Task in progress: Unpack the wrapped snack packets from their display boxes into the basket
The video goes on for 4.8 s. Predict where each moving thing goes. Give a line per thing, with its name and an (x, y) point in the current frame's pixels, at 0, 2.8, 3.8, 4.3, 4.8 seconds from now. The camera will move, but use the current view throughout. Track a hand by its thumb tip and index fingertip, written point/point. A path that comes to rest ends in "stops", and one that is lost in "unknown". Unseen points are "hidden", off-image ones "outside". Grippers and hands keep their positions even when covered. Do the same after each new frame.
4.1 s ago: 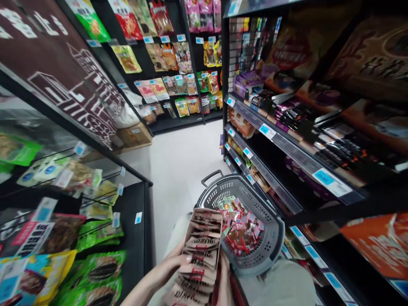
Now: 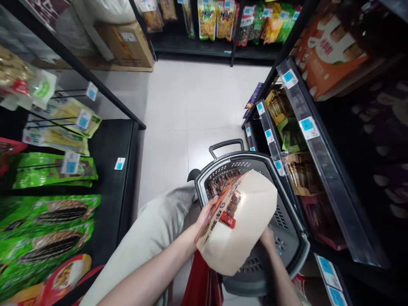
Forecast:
cream and orange display box: (237, 221) (239, 209) (230, 202) (229, 205) (228, 209)
clear snack packet with red end: hidden (273, 235) (224, 198) stops
left hand: (220, 197)/(234, 200) (222, 192)/(238, 195) (212, 187)/(231, 189) unknown

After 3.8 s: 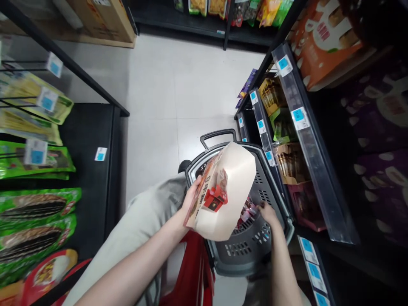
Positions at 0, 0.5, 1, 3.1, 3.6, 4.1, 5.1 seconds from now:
cream and orange display box: (222, 192) (221, 195) (220, 199) hidden hidden (229, 199) hidden
clear snack packet with pink end: hidden hidden (252, 209) (227, 187) (227, 187) (227, 187) hidden
clear snack packet with pink end: hidden hidden hidden hidden (249, 209) (288, 207) (220, 186)

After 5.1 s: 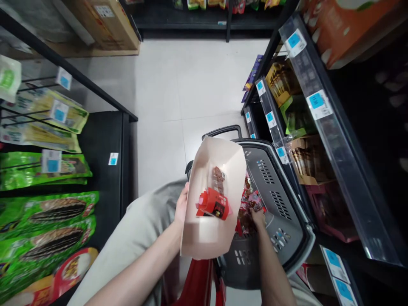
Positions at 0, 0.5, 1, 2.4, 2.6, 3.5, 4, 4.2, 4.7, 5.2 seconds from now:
clear snack packet with red end: hidden (257, 205) (293, 210) (229, 197) (229, 197) hidden hidden hidden hidden hidden
clear snack packet with pink end: hidden hidden hidden (258, 207) (262, 208) (231, 188) (231, 188) (231, 188) (231, 188) hidden
clear snack packet with red end: hidden hidden hidden hidden hidden hidden hidden (259, 205) (298, 212) (220, 207)
right hand: (252, 209)/(256, 211) (254, 208)/(256, 208) (309, 260)/(315, 239) (259, 214)/(261, 211) (265, 214)/(266, 213) (277, 202)/(270, 184) (253, 210)/(258, 208) (254, 212)/(257, 212) (315, 233)/(304, 222) (221, 206)/(220, 197)

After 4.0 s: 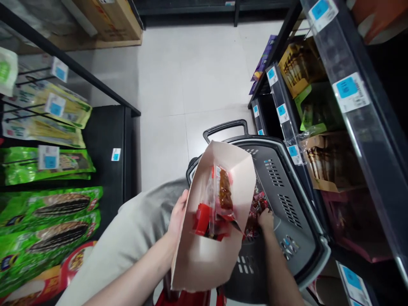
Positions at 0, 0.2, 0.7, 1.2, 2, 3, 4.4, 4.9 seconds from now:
cream and orange display box: (226, 210) (227, 211) (228, 214) (222, 208) (214, 210) (227, 215) (220, 221) (221, 222)
clear snack packet with red end: hidden (265, 206) (320, 233) (217, 223) hidden hidden hidden hidden
clear snack packet with red end: hidden hidden hidden hidden (262, 208) outside hidden hidden
right hand: (259, 211)/(263, 209) (259, 214)/(263, 213) (347, 268)/(327, 246) (218, 223)/(219, 208) (264, 213)/(267, 214) unknown

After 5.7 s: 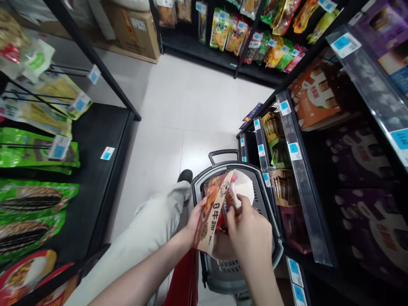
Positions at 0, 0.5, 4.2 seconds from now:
cream and orange display box: (222, 211) (223, 214) (248, 235)
left hand: (210, 200)/(223, 201) (212, 202)/(225, 203) (246, 201)/(255, 203)
right hand: (235, 208)/(236, 198) (230, 212)/(230, 198) (266, 241)/(256, 220)

